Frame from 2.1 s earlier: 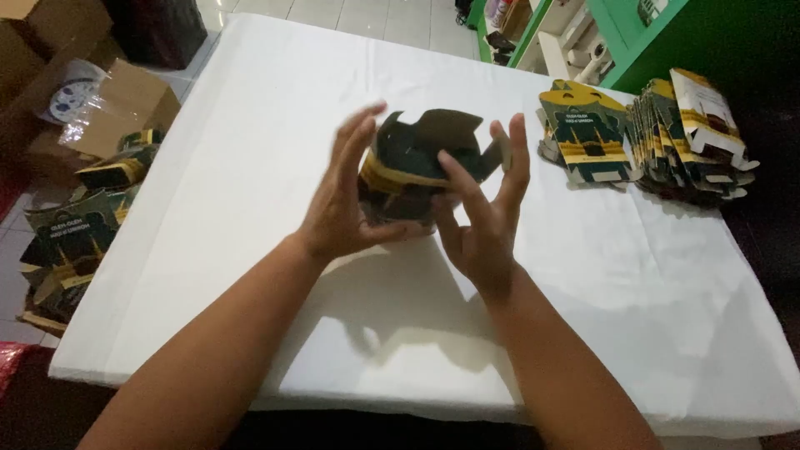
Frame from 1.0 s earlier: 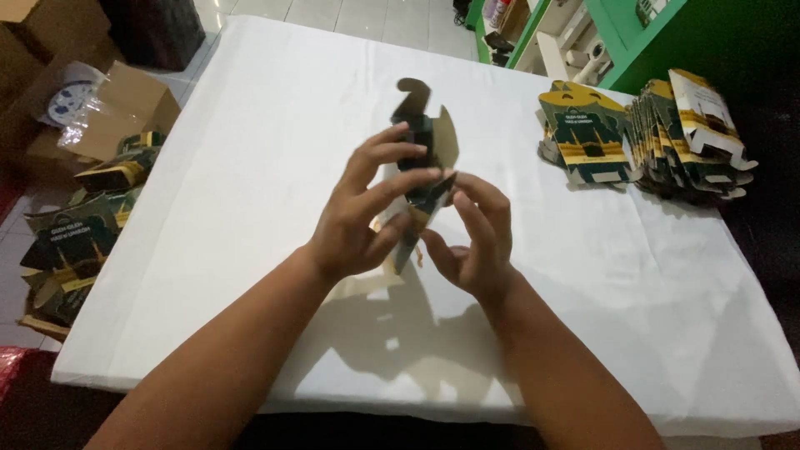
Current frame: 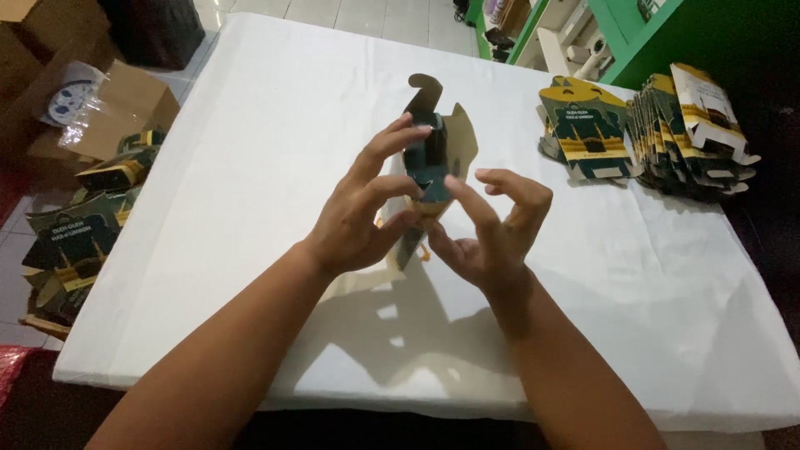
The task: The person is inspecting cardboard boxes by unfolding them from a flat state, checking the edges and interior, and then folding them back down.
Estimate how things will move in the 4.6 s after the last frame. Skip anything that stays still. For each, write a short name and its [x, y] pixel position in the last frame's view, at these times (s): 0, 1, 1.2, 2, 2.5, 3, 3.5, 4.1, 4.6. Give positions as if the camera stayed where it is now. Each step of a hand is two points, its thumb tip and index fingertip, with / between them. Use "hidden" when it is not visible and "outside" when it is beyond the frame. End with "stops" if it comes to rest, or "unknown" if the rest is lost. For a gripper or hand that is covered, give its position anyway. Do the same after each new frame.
green and yellow cardboard gift box: [429, 175] [442, 158] [460, 165] [430, 162] [424, 157] [423, 152] [437, 159] [439, 181] [440, 180]
left hand: [422, 203]/[416, 194] [399, 187]/[405, 133] [424, 214]/[438, 172] [416, 204]/[420, 190] [416, 200]/[415, 191] [418, 204]/[419, 191] [410, 189]/[405, 159] [400, 188]/[414, 169] [413, 202]/[405, 183]
right hand: [425, 213]/[451, 184] [467, 175]/[487, 151] [470, 167]/[484, 146] [432, 199]/[441, 198] [428, 197]/[438, 204] [423, 203]/[431, 199] [396, 277]/[405, 204] [439, 196]/[451, 183] [438, 189]/[450, 191]

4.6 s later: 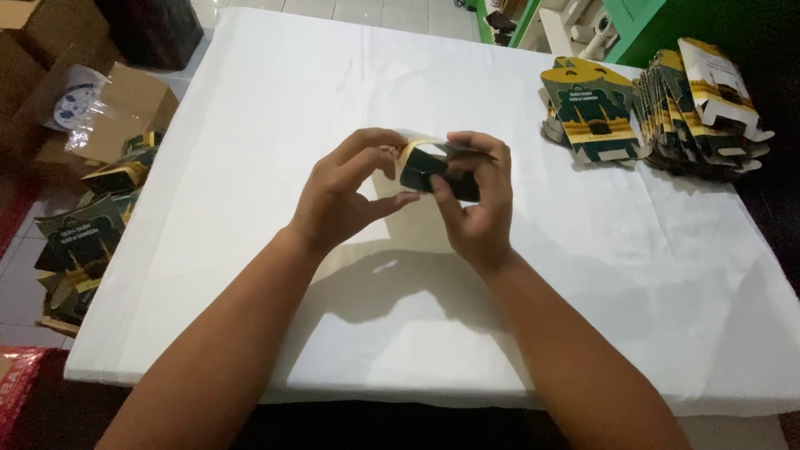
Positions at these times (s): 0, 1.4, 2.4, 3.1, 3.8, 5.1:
green and yellow cardboard gift box: [435, 169] [425, 167] [415, 163] [404, 162] [410, 143] [415, 160]
left hand: [409, 192]/[400, 173] [408, 192]/[382, 192] [409, 189]/[416, 173] [416, 188]/[409, 180] [405, 171]/[396, 132] [405, 204]/[385, 113]
right hand: [433, 178]/[446, 179] [467, 185]/[438, 168] [434, 178]/[436, 161] [415, 191]/[423, 158] [439, 171]/[450, 147] [409, 205]/[425, 159]

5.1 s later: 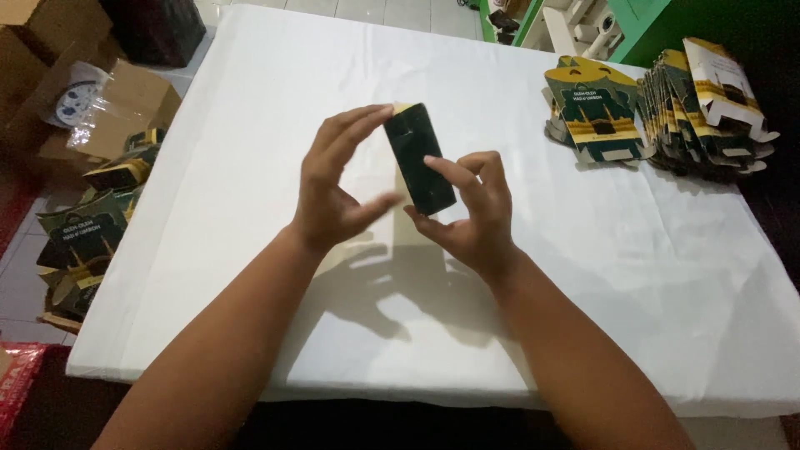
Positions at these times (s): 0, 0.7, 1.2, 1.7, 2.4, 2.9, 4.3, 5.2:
green and yellow cardboard gift box: [419, 159] [433, 162] [439, 165] [435, 161] [426, 172] [424, 175] [432, 132] [393, 151]
left hand: [409, 203]/[389, 111] [439, 227]/[430, 170] [431, 226]/[428, 177] [435, 223]/[429, 173] [425, 197]/[415, 143] [429, 203]/[409, 157] [395, 158]/[321, 91] [412, 173]/[359, 94]
right hand: [412, 204]/[429, 157] [450, 199]/[468, 129] [438, 194]/[471, 139] [410, 220]/[475, 127] [430, 199]/[461, 145] [426, 206]/[445, 162] [456, 157]/[490, 132] [463, 154]/[461, 155]

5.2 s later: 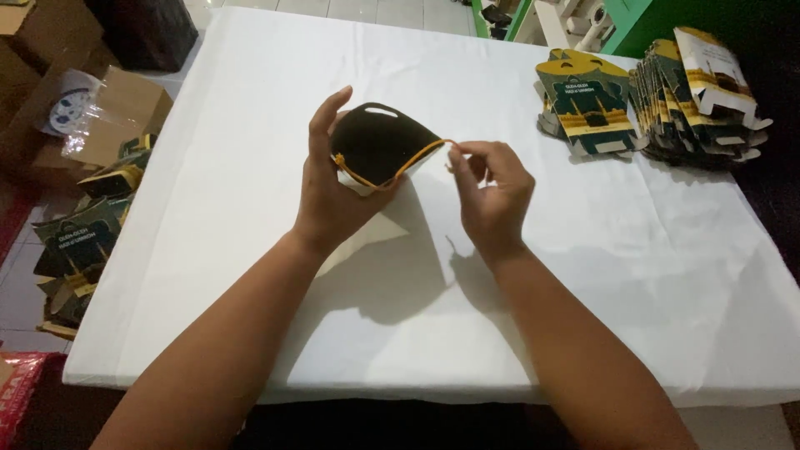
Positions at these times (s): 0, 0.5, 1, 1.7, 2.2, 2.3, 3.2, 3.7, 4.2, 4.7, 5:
green and yellow cardboard gift box: [382, 150] [400, 171] [400, 172] [397, 165] [395, 164] [394, 164] [395, 165] [392, 167] [397, 169] [391, 166] [357, 142]
left hand: [403, 172]/[345, 94] [414, 197]/[387, 111] [422, 199]/[389, 110] [375, 160]/[350, 94] [345, 146]/[373, 113] [343, 147]/[376, 121] [352, 148]/[371, 130] [380, 149]/[379, 139] [390, 160]/[389, 158] [391, 188]/[324, 92] [351, 180]/[320, 142]
right hand: [453, 151]/[451, 152] [428, 214]/[407, 190] [399, 229]/[398, 174] [411, 172]/[421, 133] [415, 177]/[419, 141] [420, 175]/[427, 141] [419, 175]/[444, 127] [408, 174]/[425, 160] [413, 183]/[418, 148] [427, 175]/[440, 141] [408, 219]/[389, 175]

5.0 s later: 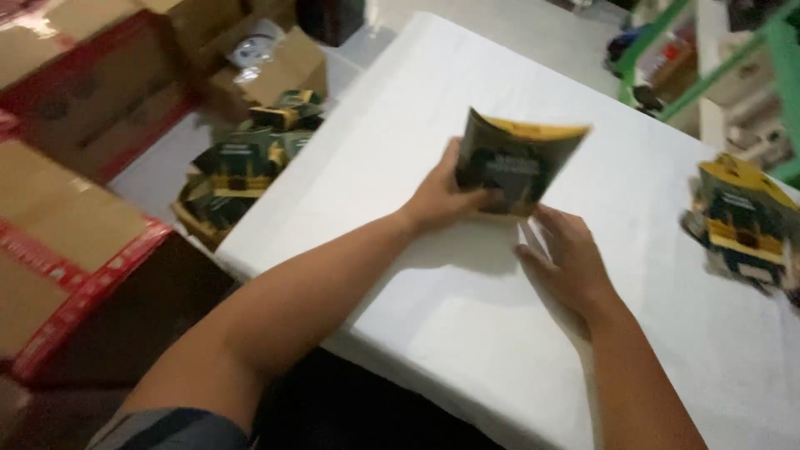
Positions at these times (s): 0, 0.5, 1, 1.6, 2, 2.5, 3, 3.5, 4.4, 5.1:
green and yellow cardboard gift box: [515, 162] [264, 84] hidden hidden hidden hidden hidden hidden hidden hidden
green and yellow cardboard gift box: [748, 219] [748, 219] [748, 219] [785, 213] outside [589, 220] [670, 172] [667, 174] [695, 203] [697, 196]
left hand: [496, 193]/[478, 150] [250, 79]/[212, 75] [470, 102]/[468, 87] [572, 197]/[568, 184] [558, 155]/[555, 169] [521, 197]/[523, 200] [576, 166]/[573, 156] [585, 254]/[583, 109] [581, 200]/[602, 179] [587, 221]/[616, 187]
right hand: [522, 248]/[523, 202] [521, 246]/[522, 221] [537, 250]/[546, 223] [713, 244]/[771, 222] outside [565, 206]/[572, 198] [608, 216]/[624, 182] [584, 240]/[583, 175] [609, 222]/[623, 195] [612, 239]/[693, 231]

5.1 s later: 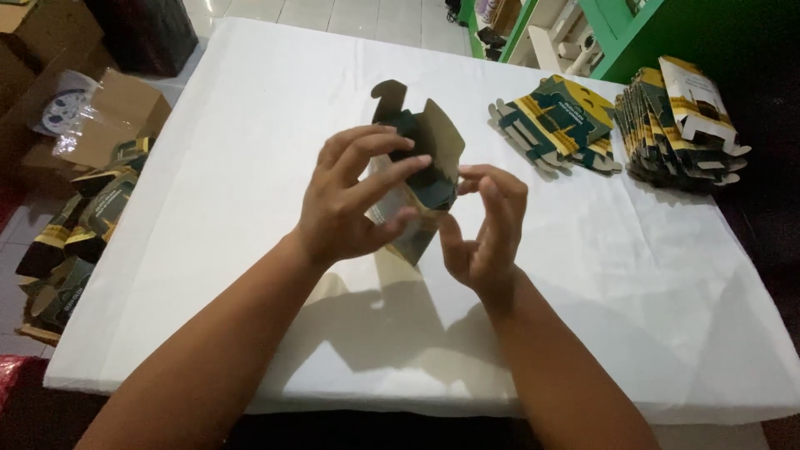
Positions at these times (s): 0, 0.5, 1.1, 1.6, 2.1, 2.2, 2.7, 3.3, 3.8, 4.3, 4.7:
green and yellow cardboard gift box: [416, 175] [428, 175] [428, 169] [425, 169] [447, 152] [442, 156] [414, 161] [415, 161] [417, 153] [436, 179] [428, 179]
left hand: [417, 199]/[423, 160] [416, 195]/[422, 180] [420, 204]/[420, 205] [385, 202]/[363, 115] [412, 199]/[410, 151] [417, 209]/[413, 167] [411, 217]/[422, 207] [416, 212]/[412, 210] [407, 184]/[390, 158] [412, 190]/[420, 184] [405, 198]/[397, 180]
right hand: [443, 208]/[486, 184] [445, 209]/[472, 191] [433, 205]/[445, 196] [397, 231]/[440, 193] [472, 168]/[489, 141] [455, 177]/[472, 155] [424, 209]/[428, 211] [415, 209]/[427, 211] [414, 263]/[423, 195] [428, 194]/[437, 185] [425, 189]/[435, 195]

